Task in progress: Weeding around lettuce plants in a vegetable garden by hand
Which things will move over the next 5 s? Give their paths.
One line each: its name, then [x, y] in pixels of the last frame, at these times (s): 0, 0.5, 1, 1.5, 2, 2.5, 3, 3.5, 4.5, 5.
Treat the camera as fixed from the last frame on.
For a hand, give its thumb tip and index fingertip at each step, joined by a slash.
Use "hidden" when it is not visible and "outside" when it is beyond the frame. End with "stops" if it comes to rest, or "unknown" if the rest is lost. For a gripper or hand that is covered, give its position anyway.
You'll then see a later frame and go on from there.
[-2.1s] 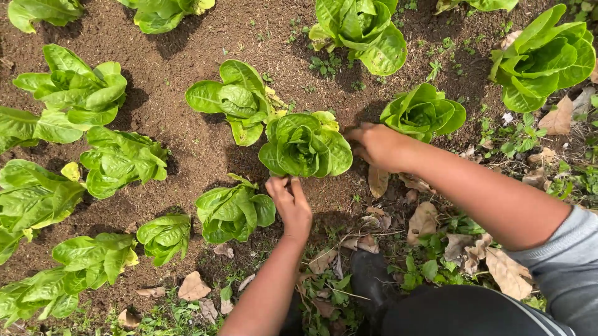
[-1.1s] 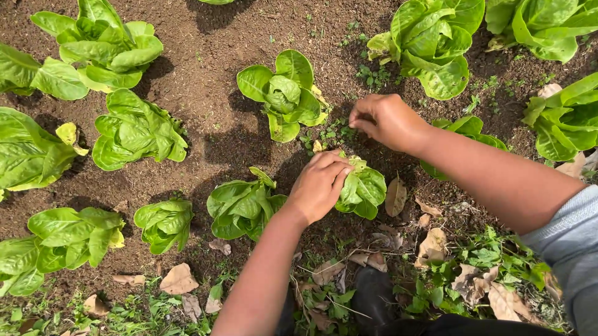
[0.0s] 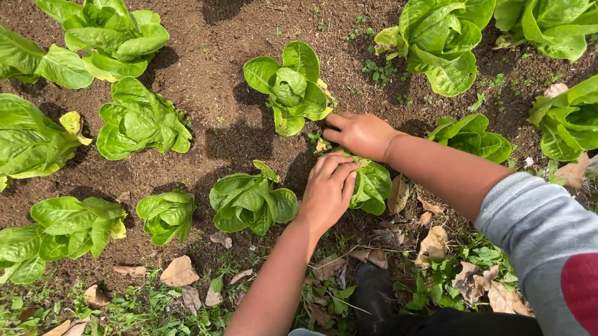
bunch of small weeds and yellowed leaf scraps: [320, 143] [320, 143] [320, 143] [320, 143] [320, 143] [320, 143] [294, 175] hidden hidden hidden
left hand: [354, 173]/[358, 167] [353, 178]/[358, 170] [353, 176]/[358, 168] [352, 178]/[359, 170] [351, 178]/[358, 169] [351, 180]/[359, 171] [315, 172]/[314, 158] [325, 155]/[327, 153] [327, 124]/[320, 118] [307, 122]/[297, 115]
right hand: [337, 136]/[328, 132] [330, 139]/[319, 136] [352, 128]/[344, 115] [349, 137]/[339, 130] [413, 193]/[407, 187] [372, 154]/[377, 153] [342, 145]/[335, 134] [345, 186]/[337, 169] [354, 184]/[343, 165] [355, 183]/[342, 160]

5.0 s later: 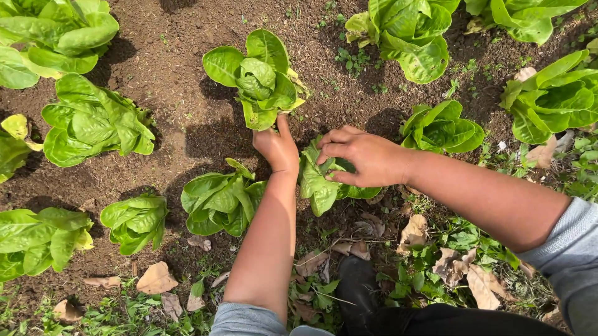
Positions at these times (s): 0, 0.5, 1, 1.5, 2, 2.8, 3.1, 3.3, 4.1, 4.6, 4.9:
bunch of small weeds and yellowed leaf scraps: hidden hidden hidden [280, 126] [299, 113] [302, 104] [319, 88] [318, 92] [346, 57] [344, 77] [320, 3]
clump of small green weeds: [352, 61] [352, 61] [352, 61] [352, 61] [352, 61] [352, 61] [352, 61] [352, 61] hidden hidden [354, 86]
left hand: [281, 117]/[270, 110] [300, 98]/[289, 96] [279, 105]/[272, 98] [284, 116]/[279, 111] [291, 122]/[293, 110] [296, 122]/[303, 103] [321, 110]/[318, 95] [313, 113]/[315, 97] [345, 70]/[346, 52] [334, 91]/[342, 78] [330, 9]/[327, 4]
right hand: [331, 179]/[318, 155] [320, 171]/[312, 149] [315, 73]/[297, 58] [314, 94]/[306, 84] [331, 100]/[327, 96] [329, 96]/[321, 79] [355, 107]/[349, 103] [358, 75]/[358, 60] [377, 88]/[371, 82] [378, 96]/[373, 77] [354, 84]/[357, 74]

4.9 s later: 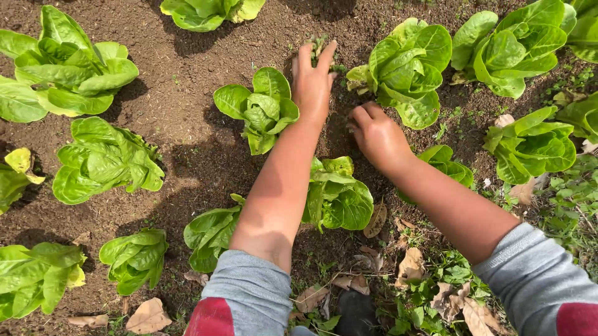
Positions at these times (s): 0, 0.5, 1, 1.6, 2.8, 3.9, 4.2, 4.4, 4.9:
bunch of small weeds and yellowed leaf scraps: [320, 49] [322, 89] [317, 104] [311, 123] [325, 120] [328, 128] [307, 118] [304, 120] [293, 146]
clump of small green weeds: [351, 125] hidden hidden [318, 76] hidden hidden hidden [345, 103] [368, 157]
left hand: [330, 58]/[327, 53] [320, 100]/[322, 96] [319, 120]/[322, 117] [309, 132]/[308, 121] [321, 116]/[325, 111] [320, 136]/[327, 132] [293, 139]/[306, 128] [299, 146]/[303, 130] [285, 168]/[289, 155]
right hand: [352, 124]/[354, 115] [360, 113]/[352, 99] [337, 95]/[335, 92] [317, 87]/[311, 81] [350, 100]/[341, 94] [347, 136]/[345, 120] [329, 102]/[328, 90] [346, 113]/[341, 101] [367, 166]/[361, 156]

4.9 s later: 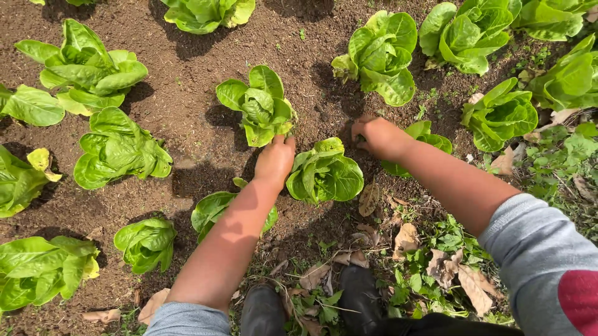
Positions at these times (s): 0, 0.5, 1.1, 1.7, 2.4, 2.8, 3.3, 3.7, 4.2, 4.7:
oval brown dry leaf: [368, 199] [365, 211] hidden hidden [368, 204] [368, 204] hidden hidden hidden hidden
curled tan dry leaf: [406, 240] [406, 240] [406, 240] [406, 240] [406, 240] [406, 240] [424, 257] [439, 269] [456, 285] [504, 264]
left hand: [285, 155]/[287, 143] [368, 236]/[373, 224] [373, 199]/[376, 191] [374, 146]/[362, 138] [362, 133]/[360, 123] [348, 194]/[349, 183] [386, 248]/[391, 235] [362, 235]/[366, 219] [323, 253]/[333, 240] [310, 255]/[327, 240]
right hand: [359, 146]/[353, 138] [386, 189]/[376, 188] [380, 104]/[372, 97] [380, 110]/[381, 107] [356, 118]/[355, 111] [362, 155]/[353, 146] [406, 233]/[396, 222] [388, 228]/[385, 200] [470, 297]/[441, 273] [485, 191]/[462, 183]

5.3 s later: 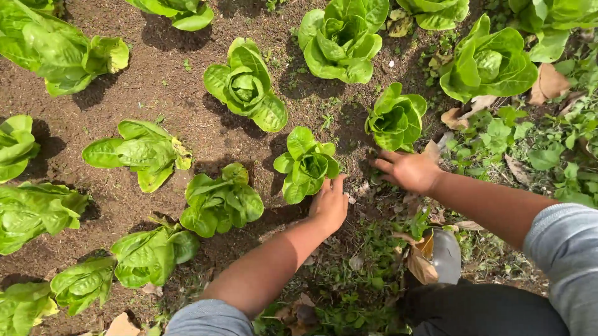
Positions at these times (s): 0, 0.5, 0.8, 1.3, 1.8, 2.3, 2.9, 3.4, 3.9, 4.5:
left hand: [344, 198]/[343, 179] [371, 182]/[369, 174] [368, 181]/[368, 181] [364, 191]/[363, 187] [338, 181]/[322, 170] [327, 174]/[326, 174] [338, 177]/[333, 166] [347, 178]/[344, 173] [344, 184]/[342, 182] [310, 177]/[305, 171]
right hand: [380, 178]/[375, 161] [385, 182]/[392, 169] [382, 178]/[379, 176] [379, 187]/[385, 181] [388, 190]/[383, 186] [457, 215]/[457, 210] [386, 181]/[386, 179] [367, 158]/[363, 159] [349, 155]/[342, 153] [326, 160]/[322, 159]

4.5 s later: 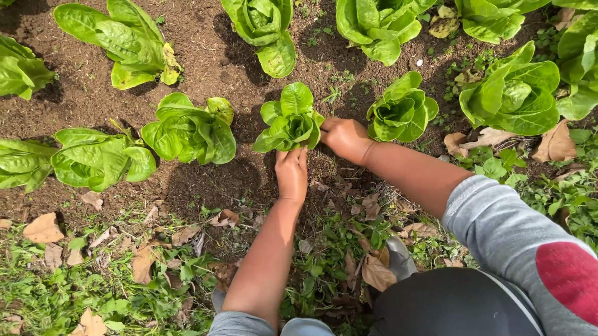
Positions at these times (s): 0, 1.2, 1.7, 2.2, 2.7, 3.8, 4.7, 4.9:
left hand: [304, 150]/[301, 142] [321, 167]/[324, 158] [321, 189]/[321, 182] [327, 177]/[329, 162] [333, 159]/[336, 150] [339, 108]/[328, 92] [356, 114]/[358, 106] [360, 95]/[362, 90]
right hand: [327, 137]/[323, 134] [339, 170]/[333, 163] [331, 196]/[328, 188] [355, 162]/[356, 154] [357, 172]/[355, 163] [355, 107]/[354, 95] [381, 82]/[377, 75] [379, 88]/[382, 81]

